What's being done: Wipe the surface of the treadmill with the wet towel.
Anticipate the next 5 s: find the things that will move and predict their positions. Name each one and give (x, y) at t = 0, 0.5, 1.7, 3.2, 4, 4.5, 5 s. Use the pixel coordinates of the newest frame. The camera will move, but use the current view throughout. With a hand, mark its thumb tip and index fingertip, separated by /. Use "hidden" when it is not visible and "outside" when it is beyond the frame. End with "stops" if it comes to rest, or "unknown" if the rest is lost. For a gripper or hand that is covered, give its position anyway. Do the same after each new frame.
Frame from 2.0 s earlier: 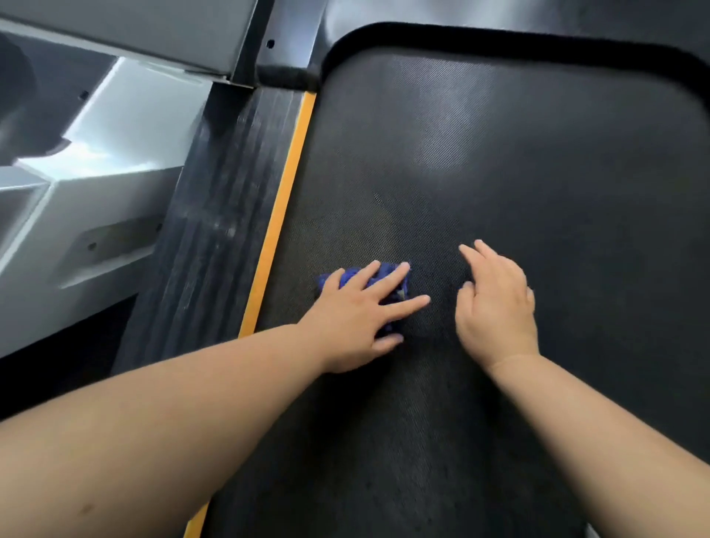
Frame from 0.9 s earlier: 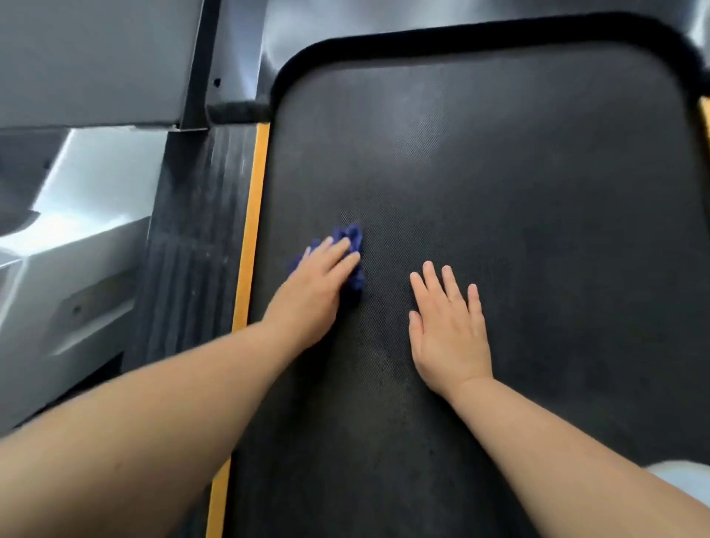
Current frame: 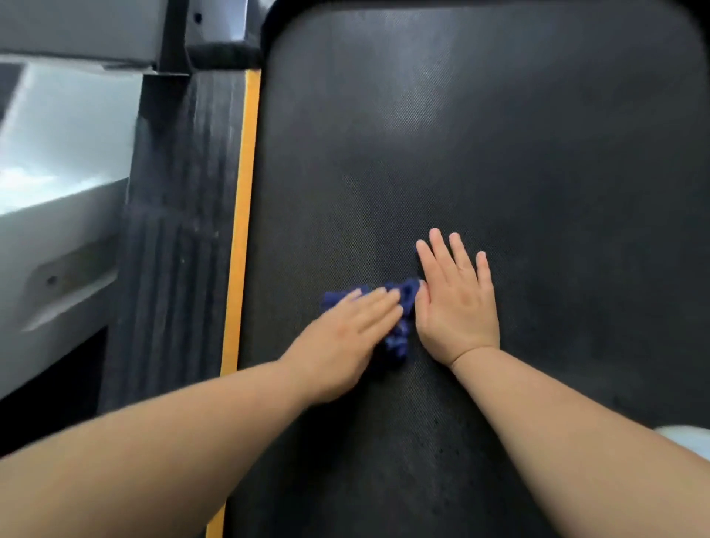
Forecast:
blue towel: (379, 313) (326, 274) (351, 338) (250, 462) (268, 417) (288, 455) (316, 452)
left hand: (368, 337)/(389, 307) (320, 304)/(334, 271) (348, 334)/(356, 315) (221, 507)/(180, 439) (223, 504)/(183, 435) (222, 506)/(179, 440) (286, 507)/(262, 437)
right hand: (423, 282)/(426, 244) (422, 282)/(424, 244) (327, 332)/(325, 325) (271, 483)/(253, 464) (285, 430)/(270, 409) (314, 470)/(301, 452) (339, 474)/(325, 452)

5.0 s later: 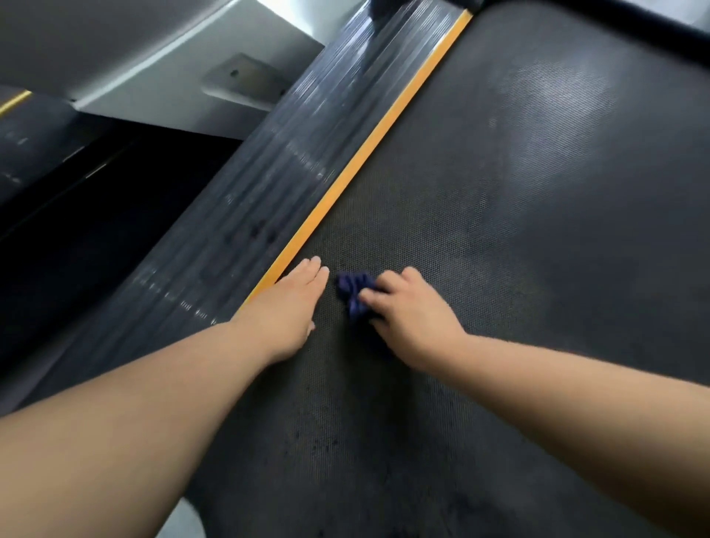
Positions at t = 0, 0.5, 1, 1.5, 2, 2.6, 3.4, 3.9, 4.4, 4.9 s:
blue towel: (358, 293) (362, 357) (404, 359) (432, 343) (461, 321) (511, 299) (505, 337) (524, 341) (573, 348) (570, 365)
left hand: (313, 317)/(328, 256) (320, 343)/(328, 265) (360, 343)/(356, 255) (386, 350)/(396, 263) (391, 352)/(409, 263) (409, 352)/(438, 268) (433, 363)/(464, 277) (430, 362)/(463, 276) (445, 385)/(464, 278) (456, 385)/(505, 304)
right hand: (369, 316)/(363, 300) (379, 382)/(366, 373) (417, 388)/(404, 379) (451, 363)/(439, 357) (477, 344)/(472, 329) (512, 305)/(507, 291) (517, 350)/(512, 339) (535, 348)/(526, 338) (560, 352)/(558, 323) (567, 376)/(562, 355)

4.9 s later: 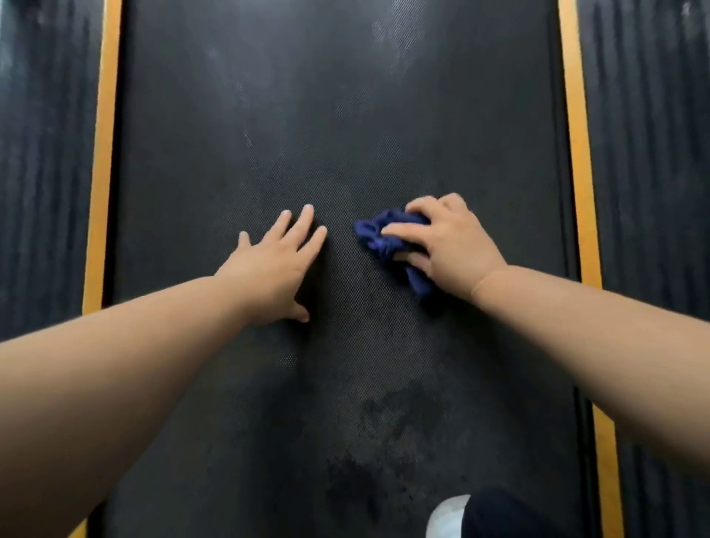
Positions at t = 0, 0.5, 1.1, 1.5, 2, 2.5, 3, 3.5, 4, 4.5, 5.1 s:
blue towel: (395, 241) (423, 209) (445, 232) (460, 209) (472, 219) (476, 227) (488, 249) (510, 224) (519, 135) (526, 177) (534, 346)
left hand: (314, 319)/(319, 223) (345, 315)/(349, 217) (382, 302)/(394, 207) (397, 309)/(412, 216) (409, 281)/(420, 200) (418, 295)/(424, 202) (432, 300)/(437, 207) (436, 294)/(448, 196) (427, 298)/(447, 200) (415, 295)/(446, 200) (394, 333)/(432, 245)
right hand: (393, 253)/(389, 235) (424, 207)/(420, 197) (445, 236)/(449, 221) (466, 206)/(463, 192) (477, 220)/(477, 199) (485, 229)/(482, 207) (503, 260)/(493, 234) (527, 233)/(518, 208) (525, 145)/(528, 114) (543, 198)/(536, 177) (542, 375)/(536, 349)

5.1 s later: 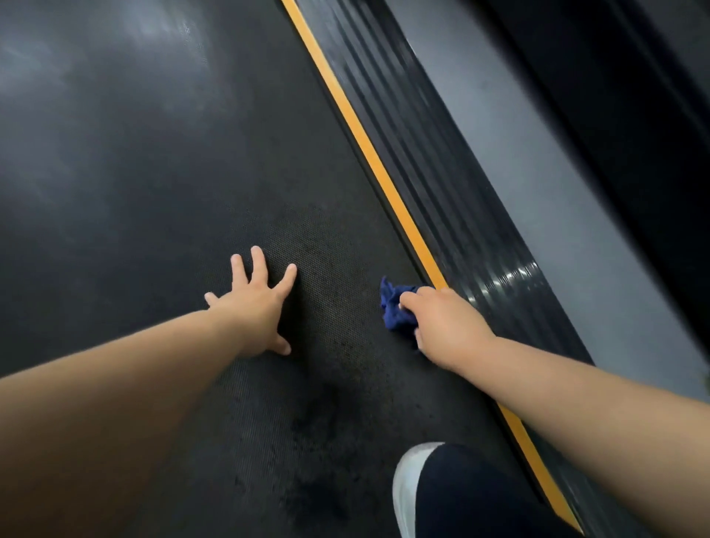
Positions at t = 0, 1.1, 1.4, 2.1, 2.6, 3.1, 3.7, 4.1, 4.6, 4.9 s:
blue towel: (399, 306) (374, 290) (419, 285) (442, 338) (442, 325) (442, 329) (411, 282) (454, 365) (448, 383) (393, 367)
left hand: (292, 351)/(293, 263) (396, 328)/(400, 288) (435, 312)/(422, 272) (418, 357)/(436, 332) (430, 343)/(434, 331) (420, 352)/(438, 338) (406, 298)/(406, 281) (441, 380)/(457, 363) (418, 412)/(437, 395) (382, 421)/(398, 394)
right hand: (413, 326)/(402, 308) (459, 338)/(455, 267) (467, 339)/(454, 269) (480, 348)/(486, 289) (497, 361)/(486, 291) (498, 360)/(483, 295) (480, 357)/(483, 297) (494, 371)/(484, 311) (508, 356)/(478, 301) (439, 328)/(406, 288)

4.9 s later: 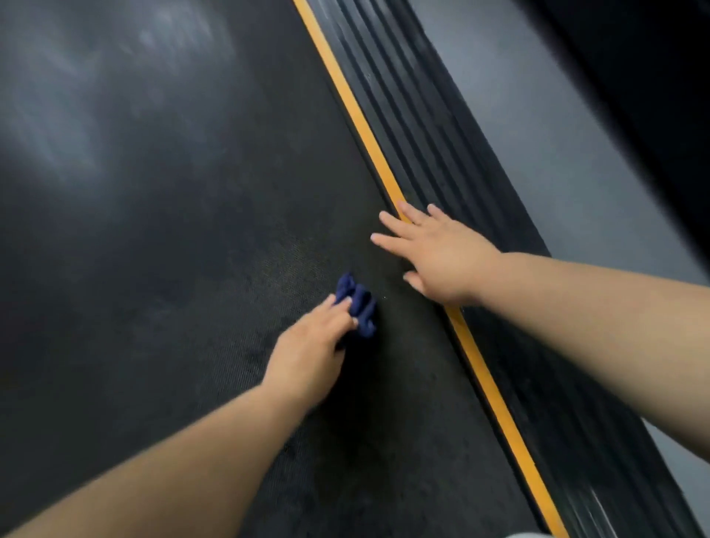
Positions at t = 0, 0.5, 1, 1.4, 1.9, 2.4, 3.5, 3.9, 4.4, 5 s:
blue towel: (354, 306) (307, 350) (299, 265) (289, 237) (262, 233) (243, 269) (219, 288) (199, 283) (197, 287) (167, 340)
left hand: (338, 360)/(355, 333) (267, 391)/(238, 334) (253, 416)/(193, 339) (246, 423)/(192, 342) (219, 447)/(181, 360) (216, 449)/(180, 361) (219, 450)/(149, 367) (218, 451)/(151, 367) (209, 450)/(132, 377) (187, 456)/(87, 417)
right hand: (404, 267)/(369, 223) (335, 411)/(301, 369) (311, 291)/(300, 279) (295, 250)/(283, 238) (272, 242)/(262, 234) (252, 282)/(240, 270) (223, 297)/(219, 285) (203, 296)/(197, 280) (198, 316)/(190, 300) (184, 371)/(165, 344)

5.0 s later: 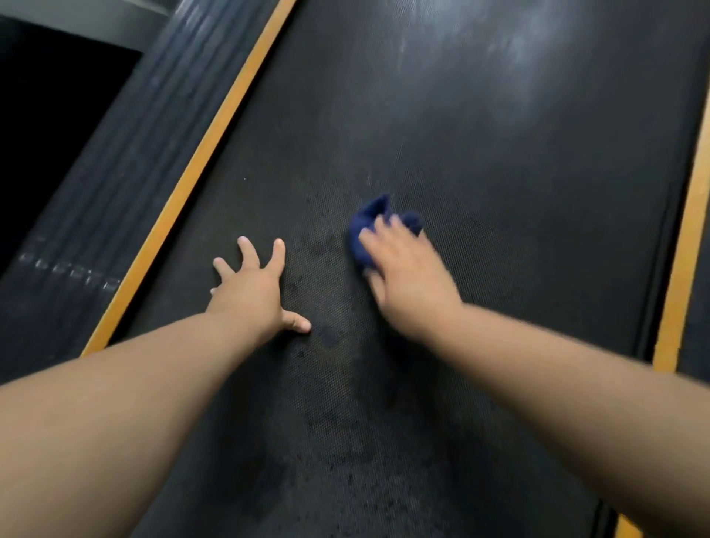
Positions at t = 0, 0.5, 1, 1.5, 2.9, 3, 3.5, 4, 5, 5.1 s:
blue towel: (377, 232) (355, 255) (348, 290) (332, 310) (317, 283) (329, 251) (326, 237) (293, 282) (291, 276) (326, 197)
left hand: (312, 326)/(279, 235) (311, 326)/(279, 235) (312, 327)/(281, 236) (247, 329)/(237, 228) (238, 332)/(230, 230) (238, 332)/(232, 230) (239, 331)/(233, 229) (241, 332)/(233, 228) (196, 317)/(191, 224) (196, 318)/(191, 225)
right hand: (369, 264)/(368, 233) (353, 285)/(341, 263) (350, 326)/(340, 294) (341, 358)/(328, 317) (311, 318)/(312, 300) (327, 267)/(329, 253) (324, 240)/(333, 230) (296, 278)/(300, 266) (298, 283)/(298, 275) (327, 209)/(328, 198)

